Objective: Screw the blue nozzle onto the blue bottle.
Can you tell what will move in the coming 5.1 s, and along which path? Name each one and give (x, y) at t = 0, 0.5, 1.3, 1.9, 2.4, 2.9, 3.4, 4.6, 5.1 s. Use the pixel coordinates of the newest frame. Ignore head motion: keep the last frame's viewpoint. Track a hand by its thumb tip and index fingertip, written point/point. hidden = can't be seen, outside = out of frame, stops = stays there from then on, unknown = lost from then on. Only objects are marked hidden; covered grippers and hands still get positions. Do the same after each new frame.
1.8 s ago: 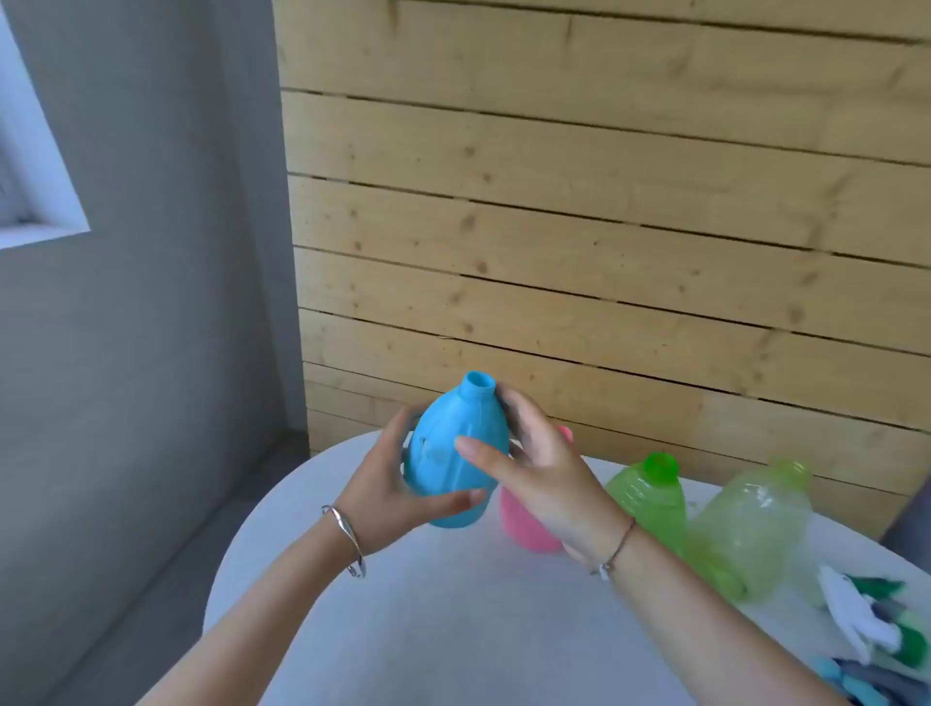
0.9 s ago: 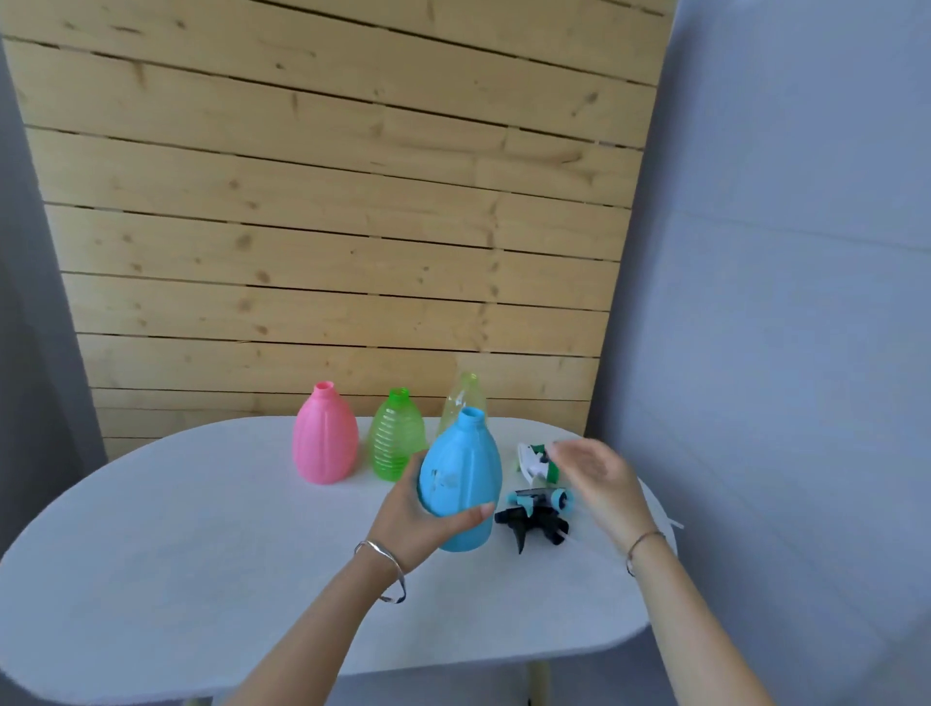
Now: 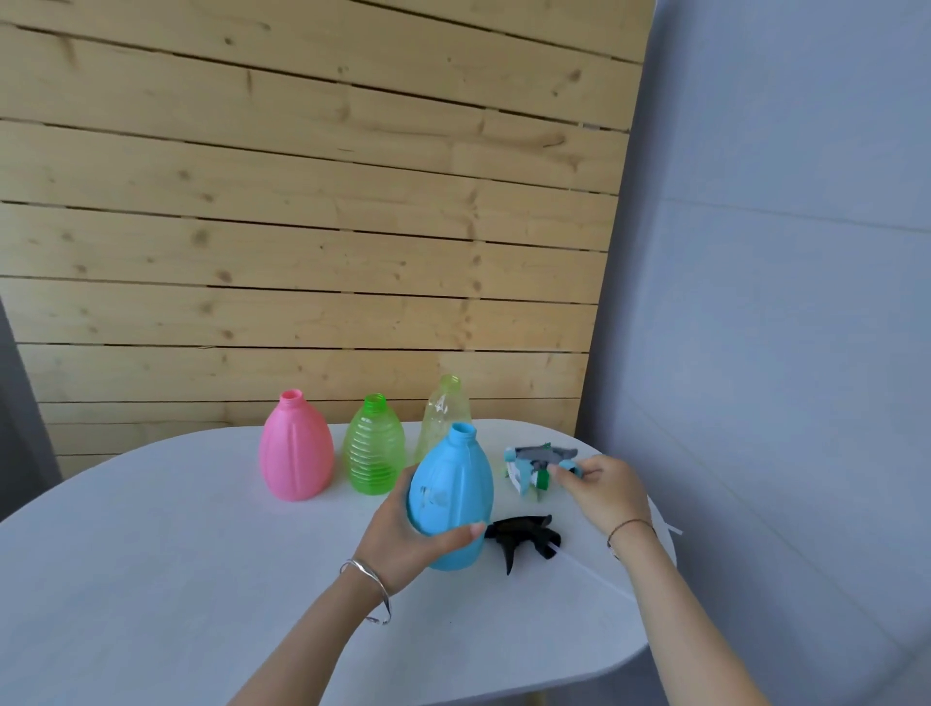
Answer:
blue plastic bottle: (452, 495) (385, 492) (325, 517) (333, 513) (352, 508) (356, 468) (363, 469) (367, 468) (363, 480)
blue and grey spray nozzle: (541, 459) (503, 395) (482, 339) (475, 339) (400, 398) (451, 384) (454, 391) (460, 401) (449, 396)
left hand: (481, 531)/(445, 468) (411, 530)/(373, 459) (345, 553)/(313, 483) (354, 547)/(318, 481) (371, 551)/(341, 470) (340, 487)/(334, 457) (312, 448)/(341, 449) (341, 463)/(344, 444) (305, 446)/(344, 459)
right hand: (551, 465)/(572, 486) (509, 414)/(490, 410) (460, 376)/(458, 352) (448, 383)/(457, 359) (373, 446)/(378, 416) (409, 422)/(419, 394) (418, 430)/(421, 414) (428, 429)/(426, 420) (417, 432)/(417, 415)

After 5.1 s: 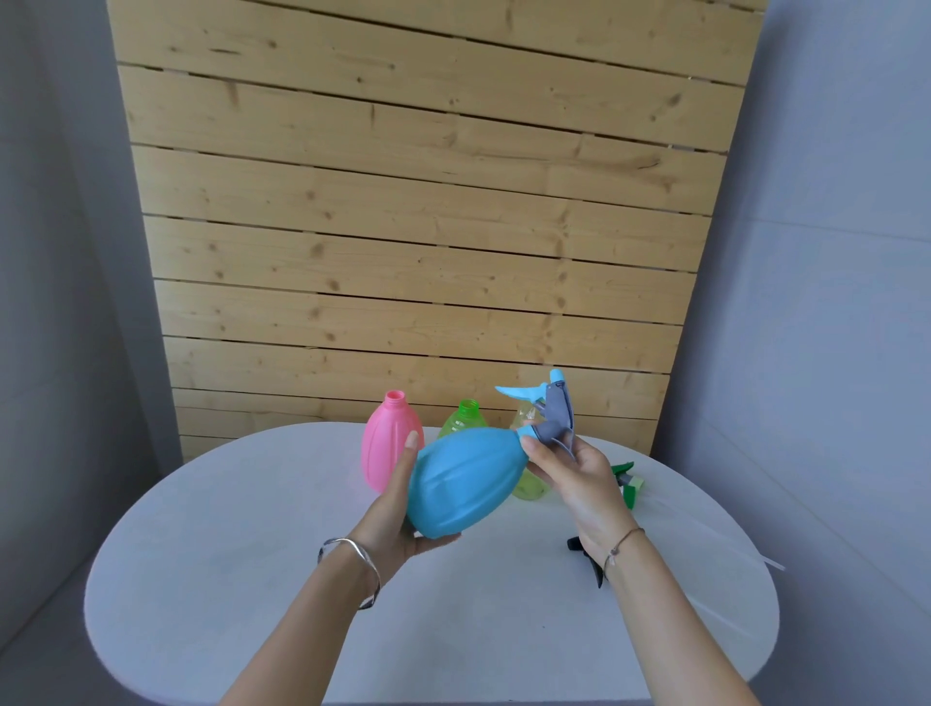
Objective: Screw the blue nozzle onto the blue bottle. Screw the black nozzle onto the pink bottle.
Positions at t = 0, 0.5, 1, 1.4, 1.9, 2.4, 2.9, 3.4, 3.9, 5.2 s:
blue plastic bottle: (465, 479) (468, 470) (450, 470) (386, 437) (309, 425) (309, 452) stops
blue and grey spray nozzle: (551, 406) (557, 401) (529, 384) (445, 343) (323, 335) (312, 371) stops
pink plastic bottle: (391, 441) (391, 441) (391, 441) (391, 441) (391, 441) (391, 441) (391, 441) (391, 441) (395, 454) (495, 527)
black spray nozzle: (591, 555) (591, 555) (591, 555) (591, 555) (591, 555) (591, 555) (591, 555) hidden hidden (613, 554)
left hand: (427, 442)/(449, 458) (441, 446)/(439, 434) (405, 443)/(438, 456) (331, 414)/(373, 425) (241, 440)/(256, 422) (254, 452)/(274, 445) (263, 452)/(269, 441) (282, 448)/(278, 432) (309, 430)/(283, 406) (517, 555)/(489, 489)
right hand: (523, 438)/(521, 422) (525, 426)/(520, 423) (495, 410)/(493, 396) (416, 376)/(420, 363) (307, 371)/(310, 354) (299, 404)/(302, 390) (308, 412)/(316, 383) (385, 398)/(393, 376) (394, 413)/(399, 395) (617, 547)/(645, 559)

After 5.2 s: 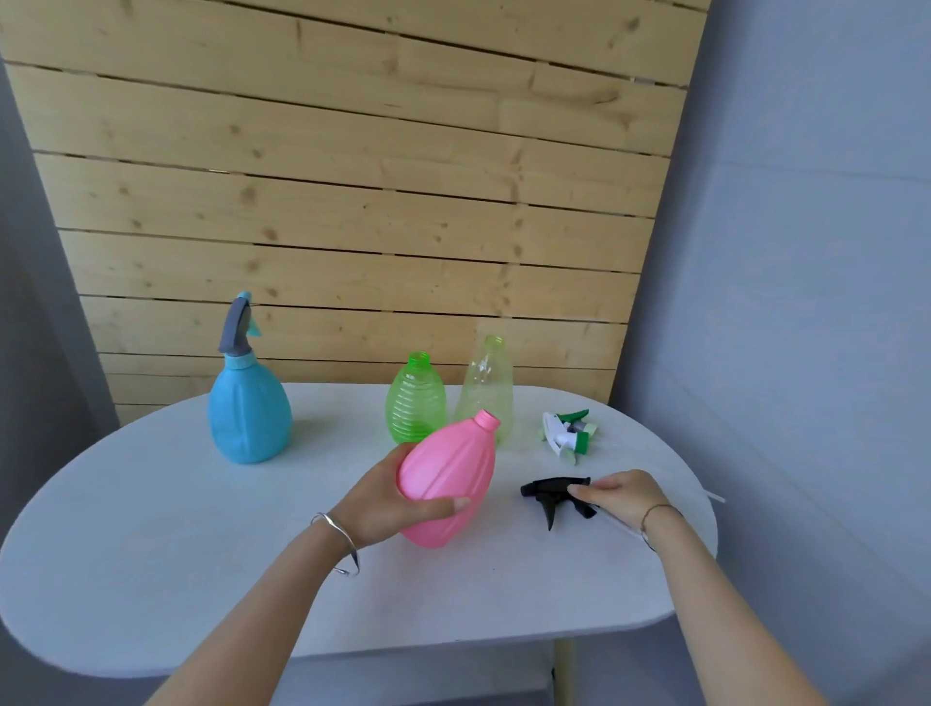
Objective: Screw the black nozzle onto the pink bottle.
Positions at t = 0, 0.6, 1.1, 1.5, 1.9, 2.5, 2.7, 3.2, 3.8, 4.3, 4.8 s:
pink plastic bottle: (447, 477) (444, 469) (443, 472) (443, 473) (442, 470) (462, 470) (466, 458) (458, 436) (460, 430) (455, 443) (454, 432)
black spray nozzle: (557, 495) (563, 403) (609, 340) (635, 336) (624, 338) (516, 359) (528, 349) (550, 368) (555, 367) (541, 366) (549, 365)
left hand: (463, 502)/(439, 441) (459, 494)/(435, 434) (459, 499)/(435, 435) (458, 502)/(435, 437) (459, 498)/(435, 435) (465, 481)/(456, 438) (451, 444)/(458, 435) (428, 403)/(448, 416) (441, 419)/(447, 419) (405, 405)/(442, 429) (415, 414)/(423, 409)
right hand: (568, 490)/(596, 501) (565, 423)/(558, 423) (593, 369)/(582, 355) (610, 360)/(607, 357) (600, 364)/(590, 351) (504, 400)/(499, 380) (517, 391)/(507, 366) (520, 395)/(515, 388) (524, 393)/(518, 382) (511, 400)/(508, 387) (519, 396)/(514, 381)

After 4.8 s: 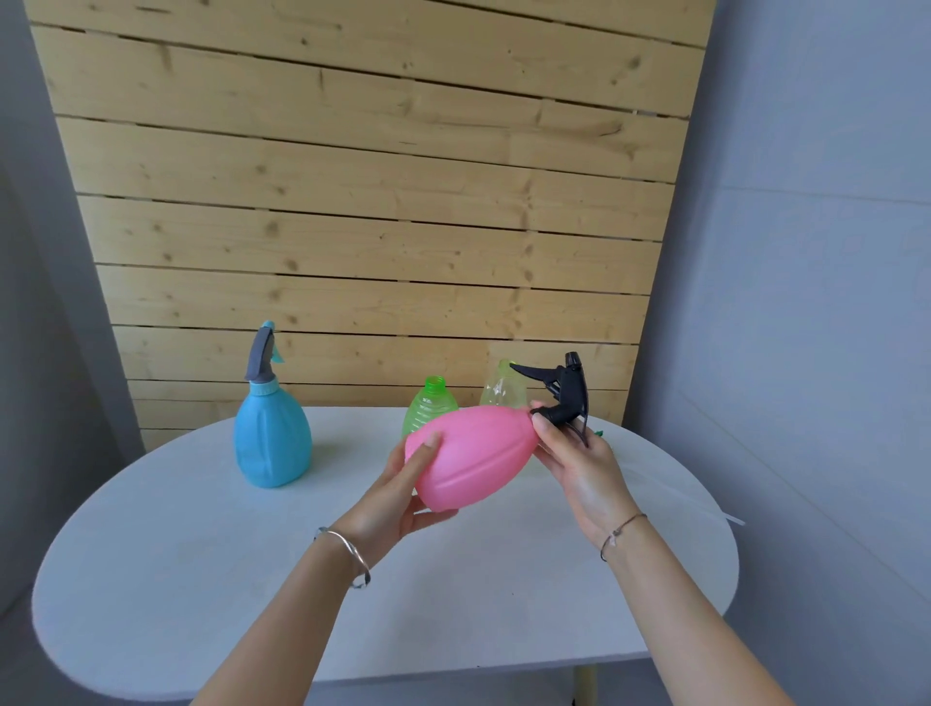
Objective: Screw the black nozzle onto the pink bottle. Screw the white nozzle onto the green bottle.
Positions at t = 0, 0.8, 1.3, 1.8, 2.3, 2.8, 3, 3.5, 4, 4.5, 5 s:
pink plastic bottle: (471, 456) (461, 455) (411, 451) (358, 421) (359, 439) (362, 436) stops
black spray nozzle: (563, 389) (549, 381) (490, 367) (374, 332) (358, 357) stops
green ribbed bottle: (431, 409) (431, 409) (431, 409) (431, 409) (431, 409) (431, 409) (431, 409) (431, 409) (434, 437) (491, 458) (498, 462)
left hand: (434, 439)/(441, 432) (444, 428)/(432, 430) (359, 416)/(394, 441) (213, 404)/(220, 401) (257, 416)/(248, 405) (259, 416)/(250, 404) (264, 417)/(254, 404) (304, 416)/(302, 404) (414, 431)/(392, 406) (512, 501)/(474, 440) (522, 499)/(486, 442)
right hand: (534, 420)/(529, 404) (518, 403)/(512, 403) (458, 400)/(456, 383) (356, 369)/(358, 351) (343, 392)/(346, 376) (351, 390)/(353, 373) (353, 392)/(355, 375) (406, 382)/(410, 355) (441, 400)/(444, 388) (562, 397)/(560, 396) (593, 441)/(579, 457)

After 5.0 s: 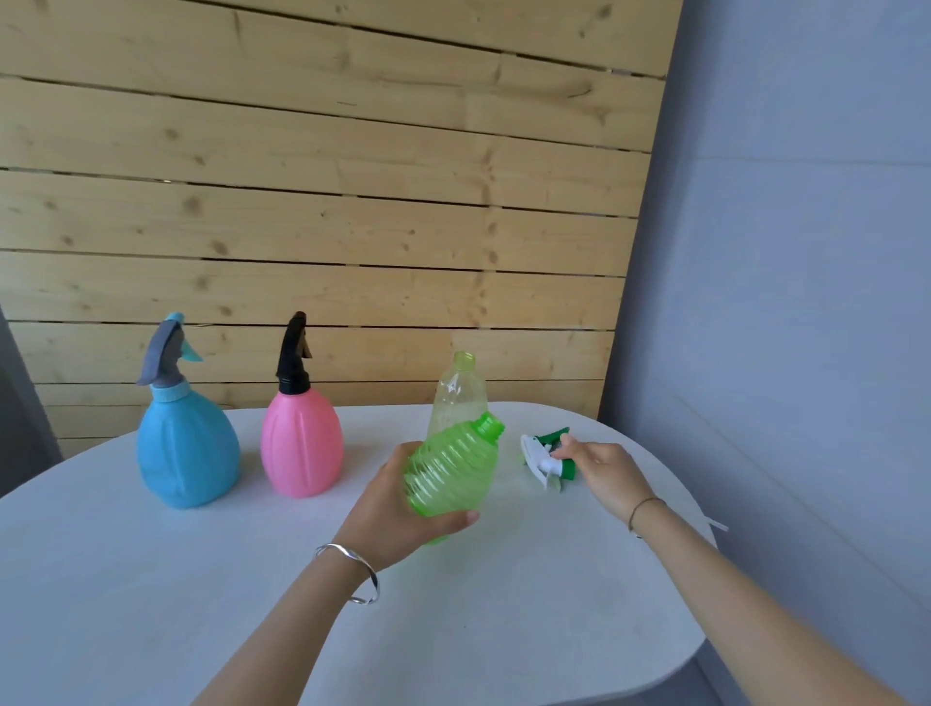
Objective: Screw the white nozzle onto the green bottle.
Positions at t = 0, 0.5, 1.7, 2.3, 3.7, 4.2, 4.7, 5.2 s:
green ribbed bottle: (452, 470) (451, 473) (447, 512) (447, 514) (421, 541) (394, 549) stops
white and green spray nozzle: (547, 459) (552, 497) (640, 355) (616, 361) (457, 425) (442, 427) (437, 431) (437, 433)
left hand: (477, 515)/(438, 448) (477, 515)/(438, 448) (470, 556)/(432, 480) (469, 561)/(437, 477) (382, 397)/(401, 390) (427, 441)/(430, 446) (424, 439)/(436, 433) (422, 443)/(435, 429)
right hand: (562, 441)/(547, 460) (543, 506)/(551, 493) (624, 381)/(606, 367) (592, 381)/(578, 369) (412, 474)/(434, 451) (413, 475)/(403, 445) (410, 476)/(400, 449) (395, 484)/(397, 449)

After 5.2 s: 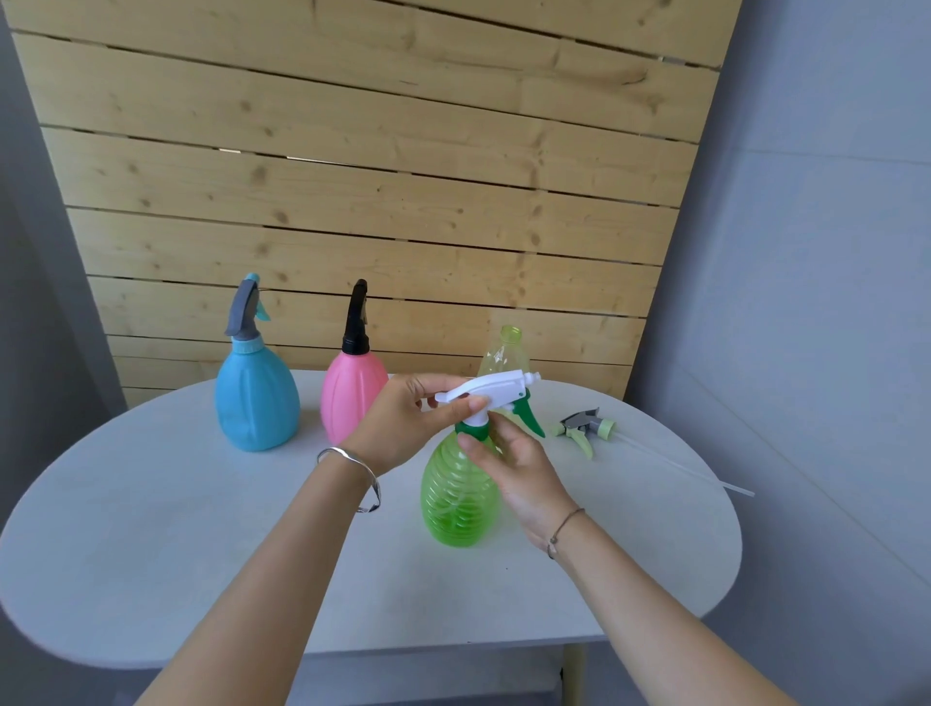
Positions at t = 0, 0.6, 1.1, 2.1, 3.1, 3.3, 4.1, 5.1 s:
green ribbed bottle: (460, 488) (460, 488) (460, 488) (460, 488) (460, 488) (460, 488) (460, 488) (436, 407)
white and green spray nozzle: (489, 396) (489, 397) (488, 398) (487, 398) (484, 398) (482, 397) (477, 399) (491, 309)
left hand: (483, 400)/(493, 390) (482, 399)/(492, 392) (486, 401)/(495, 393) (482, 400)/(493, 395) (481, 404)/(491, 398) (479, 403)/(487, 399) (468, 401)/(478, 392) (462, 451)/(429, 389)
right hand: (454, 437)/(455, 406) (454, 433)/(448, 407) (449, 437)/(458, 409) (447, 435)/(453, 409) (447, 434)/(446, 406) (444, 434)/(446, 407) (443, 433)/(441, 406) (468, 338)/(464, 327)

